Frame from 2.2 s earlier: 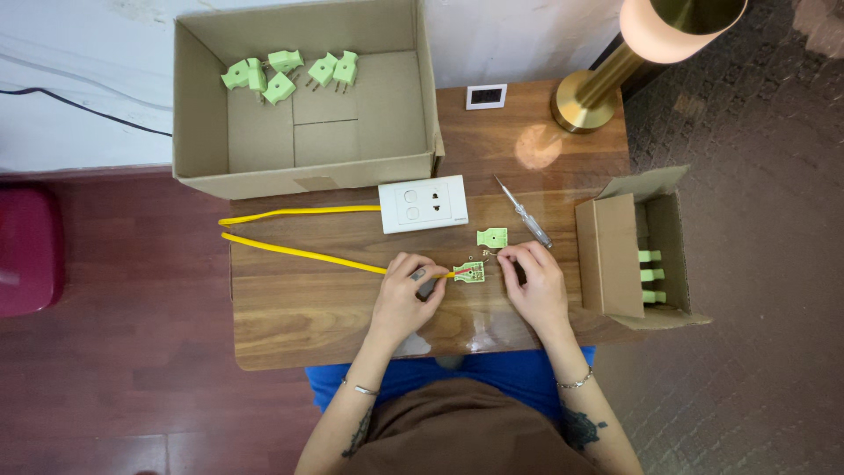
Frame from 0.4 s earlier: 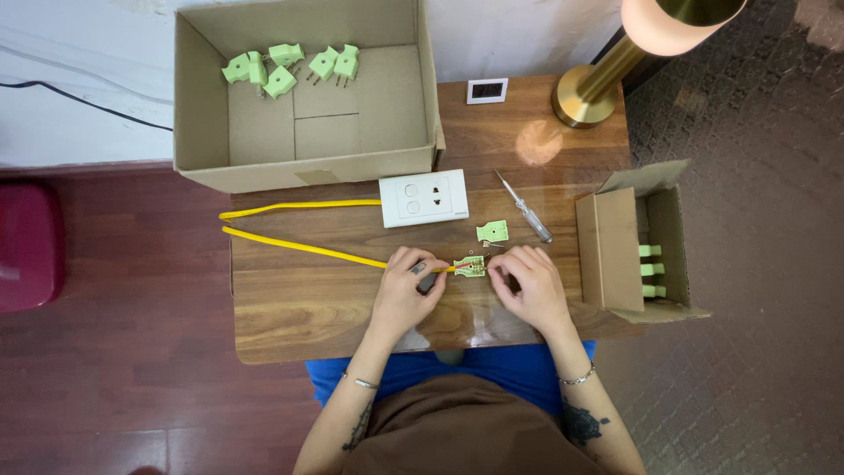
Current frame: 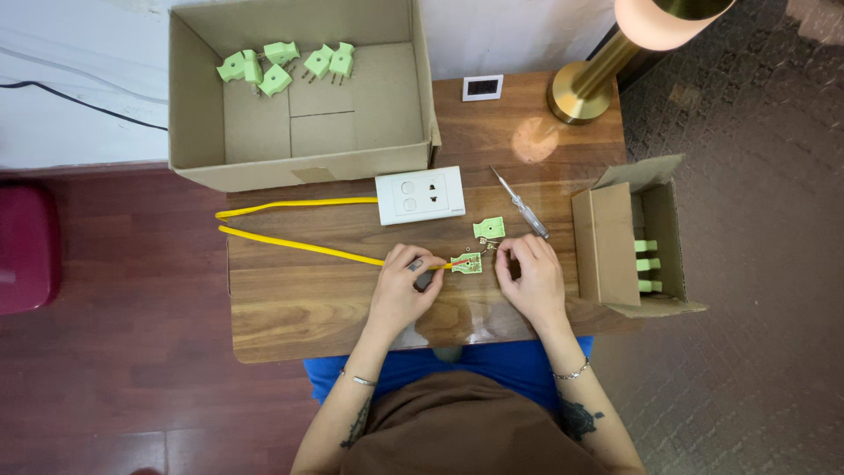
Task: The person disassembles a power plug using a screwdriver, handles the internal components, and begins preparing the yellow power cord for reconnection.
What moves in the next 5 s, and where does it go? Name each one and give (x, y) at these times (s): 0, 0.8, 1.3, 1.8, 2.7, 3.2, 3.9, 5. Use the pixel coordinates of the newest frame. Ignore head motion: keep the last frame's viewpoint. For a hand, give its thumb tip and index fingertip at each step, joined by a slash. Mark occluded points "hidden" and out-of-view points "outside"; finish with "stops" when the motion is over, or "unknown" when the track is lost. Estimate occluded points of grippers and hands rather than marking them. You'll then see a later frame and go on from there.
metal plug prong: (494, 248) hidden hidden hidden hidden (493, 252) (485, 261) (484, 266)
left hand: (440, 273)/(443, 268) (435, 274)/(444, 271) (425, 243)/(424, 245) (413, 234)/(414, 235) (468, 277)/(461, 254) stops
right hand: (501, 253)/(502, 254) (478, 273)/(478, 256) (476, 274)/(477, 257) (477, 274)/(477, 257) (479, 272)/(481, 256) (499, 257)/(501, 254) (489, 264)/(487, 262) (502, 248)/(501, 245)

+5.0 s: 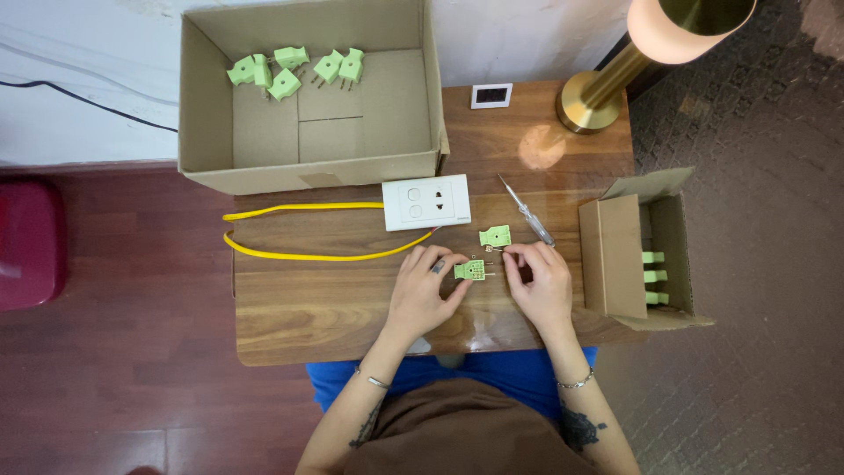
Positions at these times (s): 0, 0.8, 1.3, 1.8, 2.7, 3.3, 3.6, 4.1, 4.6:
green plug cover half: (496, 236) (496, 236) (496, 236) (493, 239) (501, 240) (499, 241) (500, 246) (479, 268) (473, 271)
metal plug prong: (494, 249) (489, 265) (490, 265) (490, 265) (490, 266) (490, 266) (491, 266) hidden hidden
right hand: (507, 256)/(506, 253) (495, 267)/(496, 267) (494, 265)/(495, 264) (513, 255)/(494, 239) (507, 250)/(511, 234) (501, 253)/(511, 232) (501, 259)/(508, 238) (481, 279)/(483, 259) (476, 281)/(477, 261)

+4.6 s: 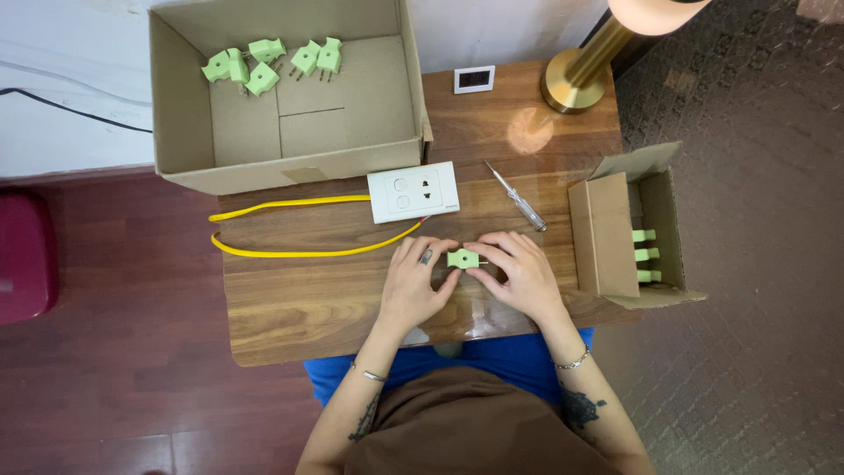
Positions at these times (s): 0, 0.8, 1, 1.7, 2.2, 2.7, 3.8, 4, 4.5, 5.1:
left hand: (456, 275)/(457, 246) (454, 274)/(458, 251) (459, 272)/(457, 252) (461, 272)/(453, 267) (458, 276)/(449, 271) (442, 258)/(455, 251) (441, 255)/(440, 253) (452, 263)/(453, 260) (460, 267)/(461, 263) (461, 276)/(463, 266)

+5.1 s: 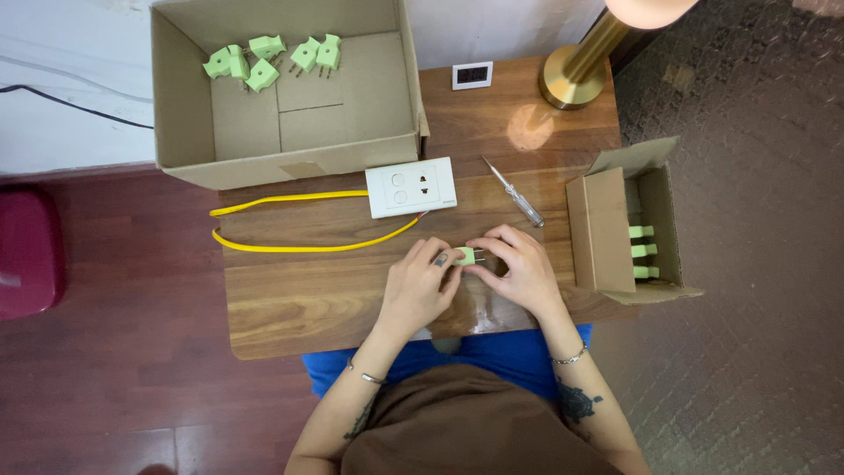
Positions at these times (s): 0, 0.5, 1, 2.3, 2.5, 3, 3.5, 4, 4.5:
green plug base half: (466, 256) (465, 258) (467, 259) (466, 242) (469, 244) (464, 237) (452, 230) stops
green plug cover half: (467, 260) (466, 262) (468, 263) (470, 244) (473, 247) (466, 236) (454, 228) stops
clear-handled screwdriver: (516, 195) (516, 195) (516, 195) (516, 195) (516, 195) (516, 195) (512, 199) (522, 236) (502, 260)
metal plug prong: (480, 259) (479, 259) hidden hidden hidden (481, 226) (467, 214) stops
metal plug prong: (480, 251) (479, 251) hidden hidden hidden (476, 221) (460, 209) stops
left hand: (458, 270)/(460, 261) (448, 274)/(457, 264) (451, 269)/(456, 259) (470, 259)/(467, 241) (472, 262)/(469, 244) (460, 251)/(459, 237) (449, 241)/(448, 228) stops
right hand: (467, 266)/(469, 246) (467, 270)/(469, 245) (465, 271)/(469, 247) (478, 249)/(479, 247) (477, 250)/(481, 249) (502, 231)/(501, 226) (513, 214)/(525, 209) (520, 244)/(527, 235) (503, 266)/(505, 258)

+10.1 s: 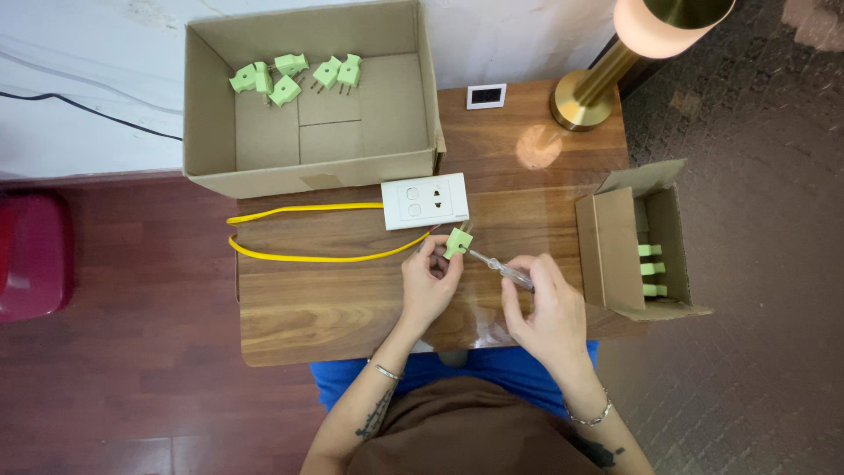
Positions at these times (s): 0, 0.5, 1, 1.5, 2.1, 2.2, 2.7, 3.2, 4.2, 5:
clear-handled screwdriver: (504, 269) (498, 270) (497, 271) (500, 269) (499, 271) (499, 271) (498, 269) (494, 269) (516, 265) (509, 229)
right hand: (505, 281)/(509, 270) (500, 279)/(513, 280) (503, 283)/(506, 279) (502, 277)/(509, 271) (505, 280)/(513, 279) (503, 281)/(512, 280) (502, 283)/(506, 277) (493, 277)/(505, 277) (521, 269)/(526, 269) (508, 241)/(520, 240)

